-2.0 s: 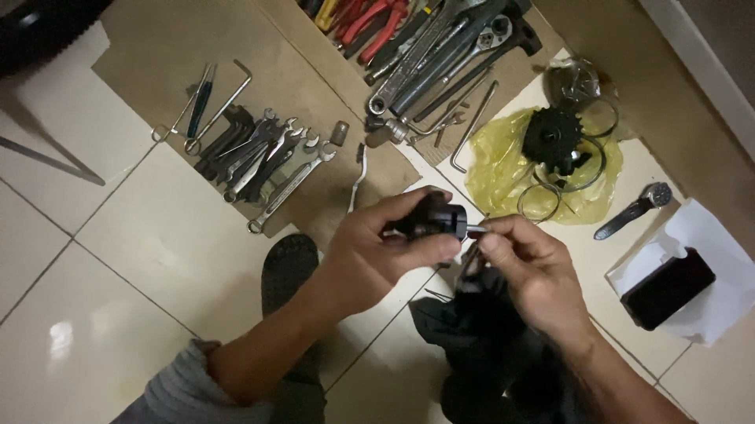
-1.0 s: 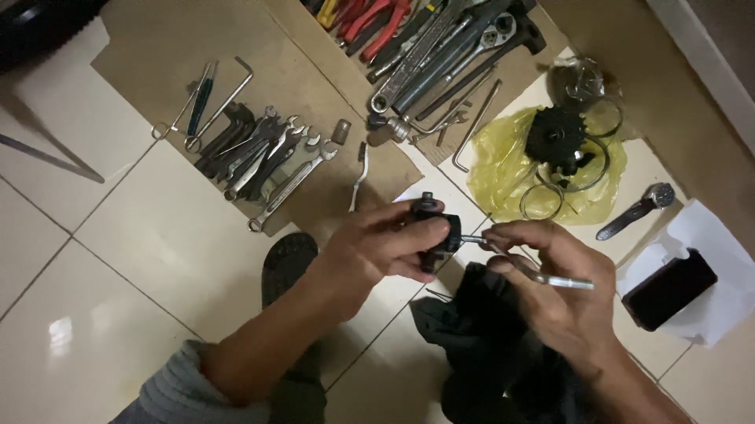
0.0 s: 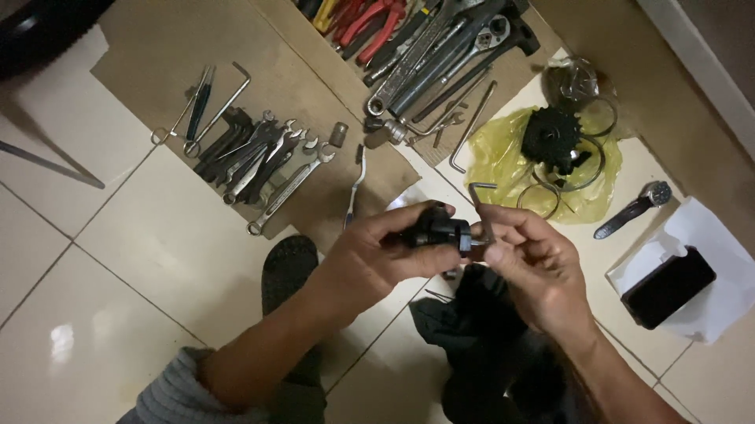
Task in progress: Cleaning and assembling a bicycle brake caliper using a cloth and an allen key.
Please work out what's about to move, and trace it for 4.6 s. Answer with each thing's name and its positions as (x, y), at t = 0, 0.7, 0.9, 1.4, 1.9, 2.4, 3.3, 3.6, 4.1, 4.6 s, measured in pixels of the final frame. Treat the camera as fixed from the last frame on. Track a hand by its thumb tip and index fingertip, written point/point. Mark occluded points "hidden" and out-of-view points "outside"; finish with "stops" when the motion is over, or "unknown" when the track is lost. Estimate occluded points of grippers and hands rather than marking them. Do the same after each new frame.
black bicycle brake caliper: (439, 232) (448, 236) (446, 238) (437, 227) (435, 227) (436, 224) (457, 221) (455, 223) (458, 233) (460, 237)
silver double-bent allen key: (481, 212) (488, 244) (475, 276) (490, 288) (502, 292) (521, 262) (558, 255) (548, 249) (542, 213) (527, 211)
left hand: (453, 257)/(460, 229) (454, 261)/(457, 224) (453, 270)/(459, 214) (444, 255)/(445, 214) (438, 243)/(444, 208) (444, 200)/(436, 205) (480, 186)/(459, 209) (476, 188)/(460, 214) (486, 202)/(464, 220) (488, 208)/(468, 223)
right hand: (485, 252)/(479, 211) (488, 249)/(477, 243) (486, 254)/(469, 231) (478, 248)/(465, 232) (491, 281)/(481, 226) (483, 243)/(472, 239) (509, 233)/(495, 224) (510, 233)/(495, 229) (513, 225)/(498, 260) (510, 214)/(493, 246)

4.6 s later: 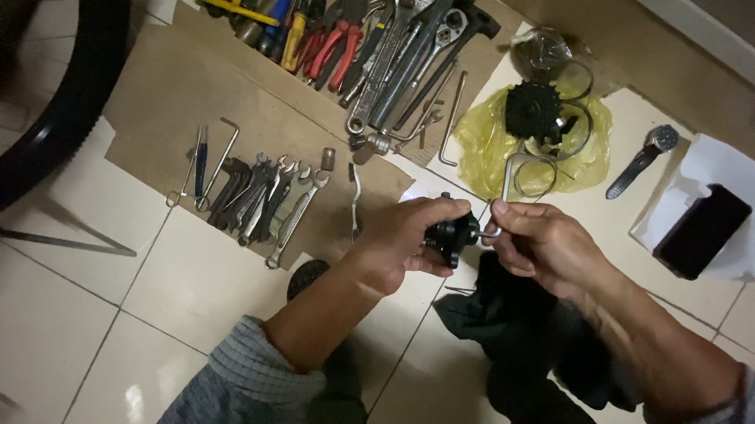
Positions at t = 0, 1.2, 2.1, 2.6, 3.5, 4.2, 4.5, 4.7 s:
black bicycle brake caliper: (452, 232) (440, 220) (447, 208) (443, 205) (448, 208) (455, 208) (463, 218) (499, 264)
silver double-bent allen key: (505, 194) (514, 181) (458, 248) stops
left hand: (467, 200)/(459, 216) (445, 183)/(447, 207) (436, 187)/(445, 188) (447, 205)/(444, 179) (463, 237)/(448, 196) (464, 243)/(467, 178) (480, 267)/(473, 182) (519, 339)/(501, 206)
right hand: (497, 199)/(488, 234) (499, 191)/(499, 214) (455, 258)/(460, 242) (477, 229)/(474, 211) (477, 222)/(473, 205) (485, 217)/(476, 199) (498, 222)/(492, 192) (546, 270)/(536, 213)

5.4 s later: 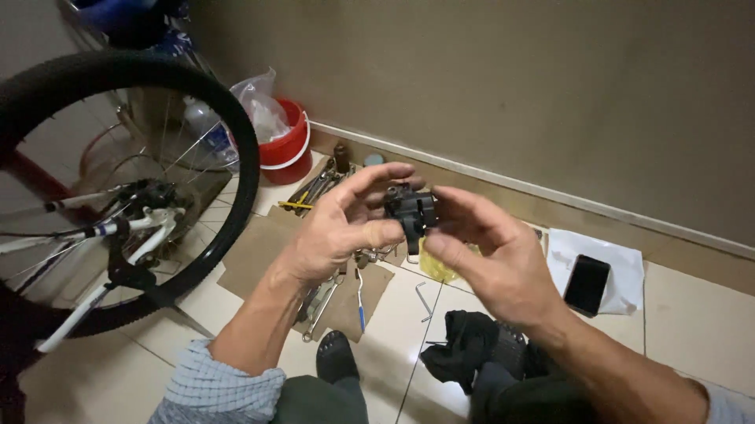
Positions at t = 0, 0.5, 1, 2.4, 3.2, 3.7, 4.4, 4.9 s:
black bicycle brake caliper: (412, 213) (420, 211) (419, 193) (422, 186) (424, 190) (425, 196) (423, 198) (434, 195)
left hand: (399, 232)/(409, 170) (426, 238)/(416, 184) (409, 179)/(406, 157) (405, 158)/(416, 155) (407, 157)/(413, 159) (410, 162)/(415, 166) (411, 162)/(416, 166) (433, 166)/(426, 166)
right hand: (429, 245)/(431, 191) (426, 255)/(422, 193) (410, 229)/(413, 185) (410, 225)/(417, 183) (412, 232)/(415, 185) (416, 233)/(415, 194) (409, 244)/(408, 193) (420, 227)/(419, 196)

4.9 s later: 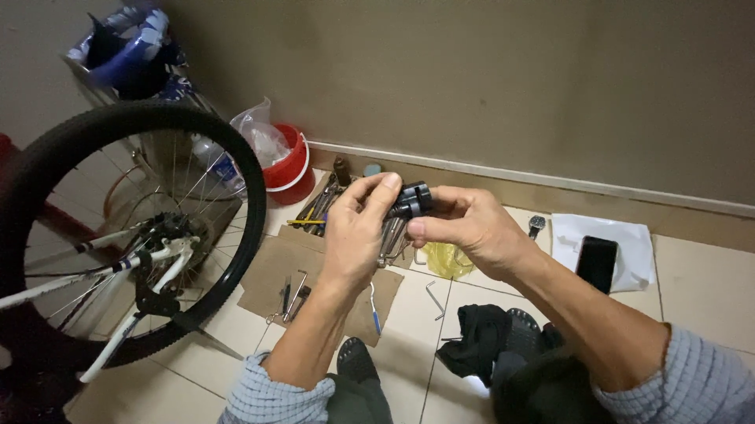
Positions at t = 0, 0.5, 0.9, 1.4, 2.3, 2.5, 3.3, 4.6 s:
black bicycle brake caliper: (409, 201) (401, 206) (399, 208) (402, 207) (373, 78) (357, 57) (343, 85) (342, 115)
left hand: (401, 176)/(400, 178) (387, 177)/(394, 183) (386, 177)/(393, 183) (392, 178)/(397, 184) (351, 20)/(358, 54) outside/(333, 27) (311, 9)/(327, 44) (312, 53)/(322, 69)
right hand: (400, 230)/(399, 205) (395, 241)/(394, 203) (393, 246)/(390, 203) (396, 245)/(395, 207) (386, 105)/(394, 94) (370, 91)/(386, 68) (347, 132)/(376, 80) (337, 158)/(342, 110)

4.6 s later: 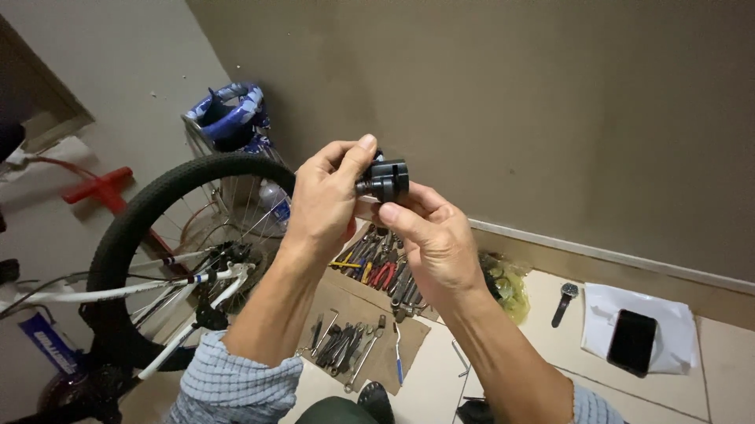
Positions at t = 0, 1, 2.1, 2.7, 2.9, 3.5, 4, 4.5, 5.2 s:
black bicycle brake caliper: (385, 180) (400, 191) (391, 215) (374, 231) (379, 238) (383, 246) (391, 263) (395, 266) (412, 281)
black cloth: (475, 411) (475, 411) (475, 411) (475, 411) (475, 411) (475, 411) (491, 400) (486, 401) (423, 311)
left hand: (370, 141)/(375, 149) (362, 177)/(368, 166) (342, 202)/(403, 212) (334, 221)/(378, 221) (340, 226)/(384, 227) (351, 240)/(381, 239) (370, 268)/(388, 253) (380, 268)/(395, 257) (401, 283)/(411, 277)
right hand: (378, 208)/(385, 177) (450, 188)/(390, 208) (433, 211)/(378, 242) (403, 229)/(384, 255) (402, 241)/(390, 264) (428, 261)/(429, 277) (503, 405)/(504, 378) (499, 393)/(496, 390) (420, 307)/(429, 278)

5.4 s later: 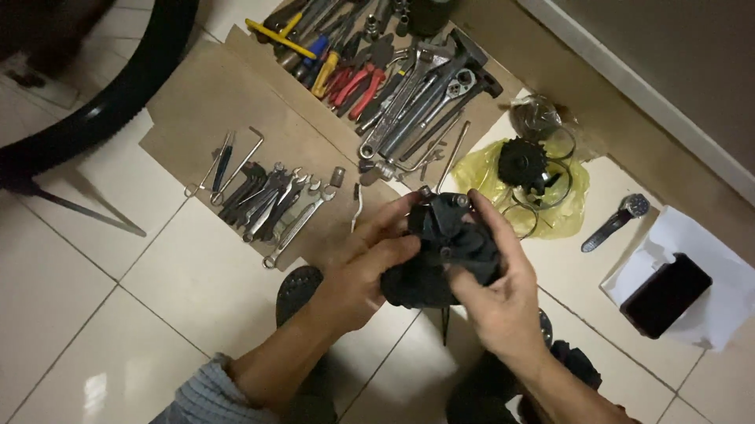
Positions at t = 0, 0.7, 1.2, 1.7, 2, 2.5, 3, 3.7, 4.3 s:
black bicycle brake caliper: (444, 226) (440, 245) (441, 246) (429, 230) (415, 220) (391, 223) (364, 224) (355, 248) (321, 235)
black cloth: (439, 269) (447, 284) (449, 285) (470, 274) (439, 318) (413, 363) (413, 363) (396, 368) (376, 359)
blue and white toothbrush: (355, 216) (355, 216) (355, 216) (355, 216) (355, 216) (355, 216) (355, 216) (355, 216) (283, 219)
thin dark tweezers: (445, 326) (445, 326) (445, 326) (445, 326) (444, 316) (444, 297) (442, 296) (411, 308) (411, 308)
left hand: (413, 241)/(427, 196) (412, 257)/(429, 218) (415, 260)/(431, 223) (415, 252)/(420, 204) (394, 231)/(401, 199) (374, 220)/(397, 200) (345, 223)/(357, 198) (348, 270)/(350, 236) (302, 230)/(309, 216)
right hand: (452, 270)/(475, 196) (461, 266)/(469, 231) (465, 259)/(470, 232) (490, 255)/(499, 222) (443, 308)/(435, 282) (445, 293)/(449, 291) (444, 308)/(453, 292) (422, 351)/(410, 346) (351, 243)/(371, 231)

